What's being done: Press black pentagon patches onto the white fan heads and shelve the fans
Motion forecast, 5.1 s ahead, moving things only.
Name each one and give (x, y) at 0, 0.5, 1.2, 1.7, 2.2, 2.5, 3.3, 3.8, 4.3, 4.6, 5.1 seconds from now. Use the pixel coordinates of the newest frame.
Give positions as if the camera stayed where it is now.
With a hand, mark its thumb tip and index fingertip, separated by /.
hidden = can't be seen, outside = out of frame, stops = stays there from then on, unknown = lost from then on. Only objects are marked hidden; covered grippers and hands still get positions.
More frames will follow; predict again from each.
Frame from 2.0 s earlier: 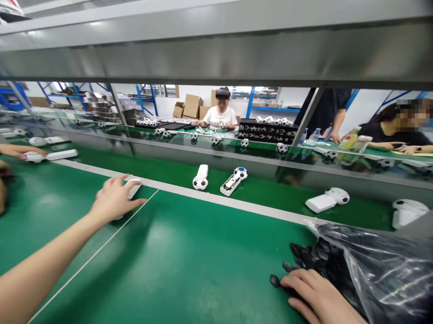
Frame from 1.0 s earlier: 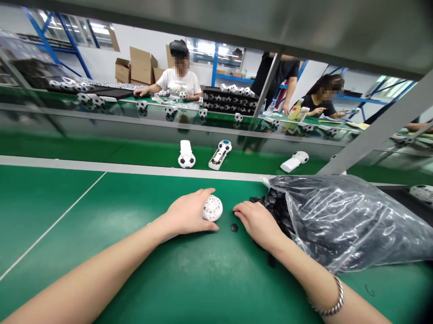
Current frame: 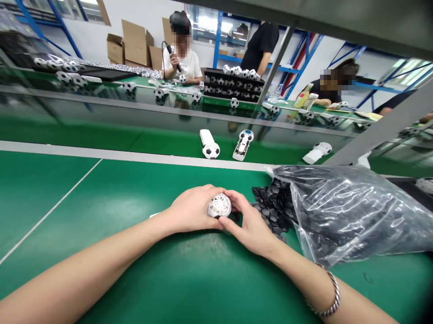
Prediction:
white soccer-ball handheld fan: (203, 210) (201, 211) (209, 195) (209, 195) (209, 193) (211, 197) stops
black pentagon patch: (218, 217) (215, 212) (212, 208) (212, 209) (209, 207) (211, 211) stops
black pentagon patch: hidden (235, 216) (237, 207) (227, 216) (239, 241) (239, 230) (232, 219) (227, 219) stops
left hand: (226, 224)/(228, 197) (213, 221)/(219, 192) (203, 197)/(226, 192) (230, 226)/(227, 189) (226, 220)/(226, 190) (228, 228)/(230, 194) (231, 230)/(229, 195) (230, 227)/(229, 196) (231, 223)/(229, 197) (231, 224)/(230, 198) (232, 229)/(228, 201)
right hand: (222, 219)/(223, 194) (239, 212)/(240, 207) (242, 208)/(237, 206) (234, 217)/(224, 220) (241, 249)/(243, 237) (238, 236)/(246, 235) (238, 220)/(236, 220) (231, 221)/(235, 221) (229, 220)/(239, 208) (228, 220)/(231, 185) (227, 214)/(227, 191)

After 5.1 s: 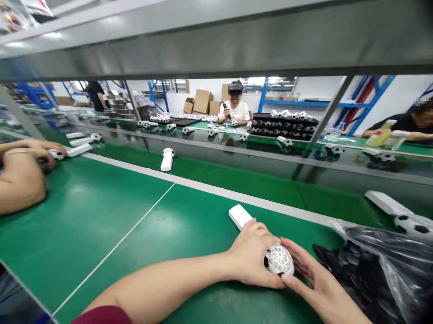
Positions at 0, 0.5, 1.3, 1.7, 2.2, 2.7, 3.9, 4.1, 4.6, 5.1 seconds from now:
white soccer-ball handheld fan: (265, 245) (271, 246) (275, 247) (273, 245) (274, 245) (274, 245) (272, 240) (275, 237) (282, 245) (284, 245)
black pentagon patch: (281, 274) (276, 277) (264, 267) (264, 266) (264, 267) (265, 268) hidden hidden hidden hidden
black pentagon patch: hidden (307, 270) (302, 276) (293, 275) (285, 279) (283, 279) (280, 270) (271, 261) (258, 252) (258, 253)
black pentagon patch: hidden hidden hidden hidden hidden hidden hidden (307, 266) (307, 258) (283, 261)
left hand: (290, 292)/(284, 253) (284, 291)/(293, 251) (276, 280)/(293, 264) (276, 280)/(292, 260) (283, 289)/(294, 259) (280, 286)/(296, 262) (291, 289)/(281, 247) (281, 273)/(285, 244) (269, 270)/(284, 243) (274, 268)/(281, 244)
right hand: (283, 270)/(280, 240) (318, 274)/(314, 273) (301, 282)/(296, 272) (297, 279)/(291, 273) (287, 280)/(289, 283) (288, 280)/(290, 284) (309, 270)/(308, 266) (310, 270)/(305, 267) (317, 263)/(302, 255) (290, 265)/(284, 263)

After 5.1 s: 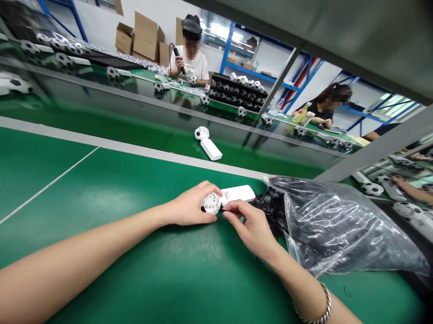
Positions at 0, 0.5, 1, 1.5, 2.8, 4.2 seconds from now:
white soccer-ball handheld fan: (225, 198) (226, 198) (224, 196) (214, 181) (181, 164) (198, 135)
left hand: (215, 218)/(223, 198) (216, 215)/(223, 198) (218, 214)/(222, 197) (199, 171)/(209, 179) (168, 161)/(170, 152) (195, 143)/(205, 132)
right hand: (228, 213)/(224, 211) (222, 210)/(221, 210) (221, 208)/(223, 209) (236, 203)/(237, 206) (227, 215)/(227, 219) (224, 220)/(224, 223)

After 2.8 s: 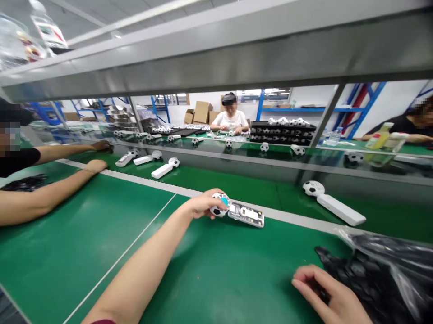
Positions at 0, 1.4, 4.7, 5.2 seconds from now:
white soccer-ball handheld fan: (235, 210) (252, 179) (337, 188) (337, 188)
white soccer-ball handheld fan: (147, 158) (147, 158) (207, 166) (257, 232)
left hand: (226, 207)/(226, 198) (244, 187)/(253, 177) (203, 175)/(197, 171) (234, 238)/(231, 224)

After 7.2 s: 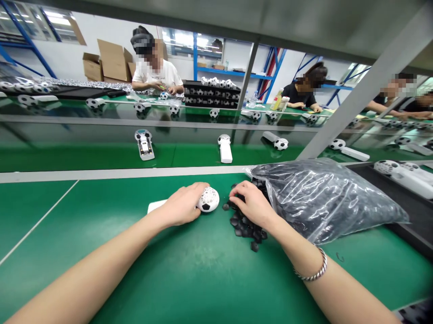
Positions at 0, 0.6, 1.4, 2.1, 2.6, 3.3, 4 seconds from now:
white soccer-ball handheld fan: (193, 202) (195, 196) (196, 195) (200, 192) (207, 192) stops
black pentagon patch: (232, 197) (224, 199) (213, 205) (209, 208) (202, 208) (202, 208) hidden
black pentagon patch: hidden hidden hidden (230, 204) (223, 202) (220, 203) (215, 204)
left hand: (197, 206)/(212, 188) (204, 214)/(213, 187) (220, 210)/(214, 194) (217, 218)/(217, 188) (207, 215)/(221, 196) (215, 219)/(222, 197) (217, 210)/(221, 199)
right hand: (231, 198)/(230, 198) (227, 201)/(223, 201) (214, 205)/(212, 193) (233, 210)/(232, 206) (224, 205)/(219, 199) (222, 204)/(219, 203) (218, 205)/(220, 202)

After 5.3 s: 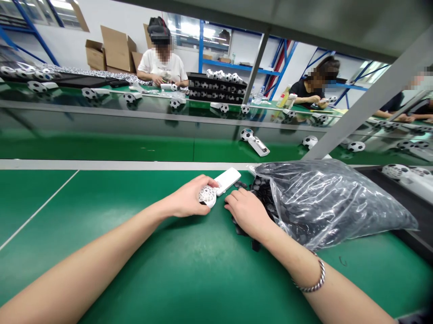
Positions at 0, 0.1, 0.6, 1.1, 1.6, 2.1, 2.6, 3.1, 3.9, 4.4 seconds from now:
white soccer-ball handheld fan: (218, 188) (218, 186) (218, 189) (219, 189) (220, 188) (212, 179) (198, 168) (194, 165) (189, 159) (136, 144)
black pentagon patch: (227, 202) (227, 202) (218, 199) (211, 200) (212, 200) hidden hidden hidden hidden hidden
left hand: (207, 207)/(219, 189) (208, 205)/(217, 185) (205, 207)/(216, 185) (214, 207)/(215, 180) (213, 205)/(214, 179) (207, 180)/(208, 173) (188, 159)/(200, 166) (192, 163)/(192, 161) (180, 157)/(180, 157) (143, 144)/(154, 155)
right hand: (226, 207)/(229, 206) (229, 205)/(229, 207) (222, 200)/(218, 199) (215, 201)/(214, 201) (213, 200)/(218, 196) (219, 193)/(221, 190) (213, 211)/(212, 208) (212, 215)/(211, 215) (212, 215)/(212, 219) (213, 215)/(212, 220)

